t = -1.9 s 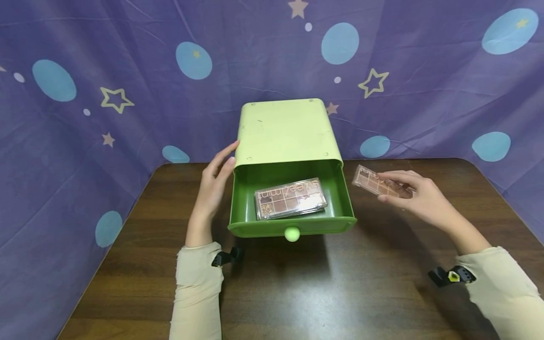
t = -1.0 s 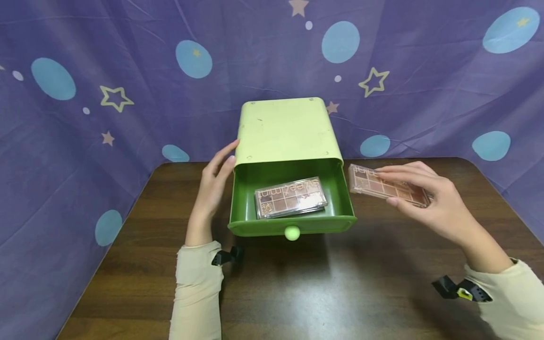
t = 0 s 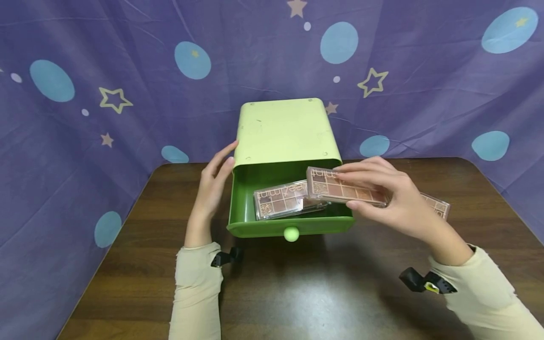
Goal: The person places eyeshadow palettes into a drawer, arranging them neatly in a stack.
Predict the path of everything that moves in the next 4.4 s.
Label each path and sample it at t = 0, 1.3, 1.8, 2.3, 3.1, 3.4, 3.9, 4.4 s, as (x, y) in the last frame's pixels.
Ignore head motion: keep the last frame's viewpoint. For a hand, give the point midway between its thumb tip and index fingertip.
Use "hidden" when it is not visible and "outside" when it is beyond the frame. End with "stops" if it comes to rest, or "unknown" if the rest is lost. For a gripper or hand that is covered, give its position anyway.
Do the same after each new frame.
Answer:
clear eyeshadow palette with brown shades: (348, 188) (291, 192) (286, 199) stops
right hand: (337, 192) (282, 196) (276, 201) (276, 204) (281, 198) (297, 197) (343, 192) (384, 193)

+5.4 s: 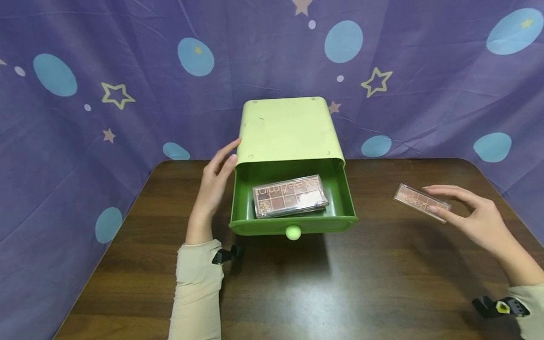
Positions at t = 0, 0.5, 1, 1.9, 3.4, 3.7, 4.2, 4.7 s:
clear eyeshadow palette with pink shades: (422, 202) (422, 202) (422, 202) (421, 202) (426, 199) (426, 199) (417, 196) (399, 196)
right hand: (423, 201) (423, 201) (419, 200) (410, 201) (414, 196) (414, 200) (407, 199) (384, 197)

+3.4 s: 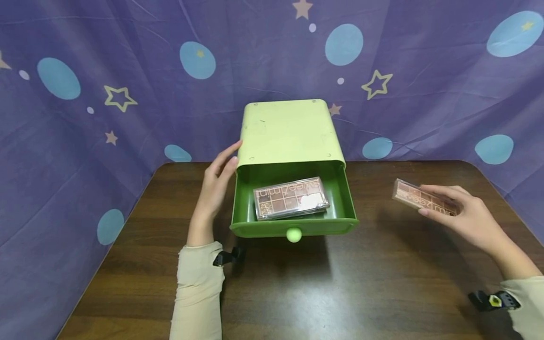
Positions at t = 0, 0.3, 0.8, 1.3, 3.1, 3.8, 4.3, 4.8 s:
clear eyeshadow palette with pink shades: (427, 201) (427, 201) (417, 198) (398, 199) (294, 200) (290, 197) stops
right hand: (415, 198) (415, 202) (408, 201) (385, 200) (283, 205) (280, 203) (290, 192) (309, 225)

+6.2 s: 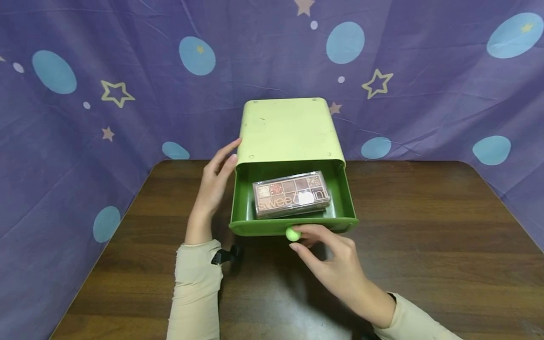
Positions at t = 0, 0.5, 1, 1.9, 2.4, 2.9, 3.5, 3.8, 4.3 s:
clear eyeshadow palette with pink shades: (291, 194) (291, 191) (290, 187) (289, 173) (289, 168) (290, 164) hidden hidden hidden
green plastic drawer with round knob: (292, 226) (293, 222) (292, 219) (291, 201) (290, 190) (290, 182) (289, 172) (289, 171) hidden
right hand: (287, 238) (287, 233) (286, 230) (285, 210) (283, 199) (282, 189) (281, 180) (281, 178) unknown

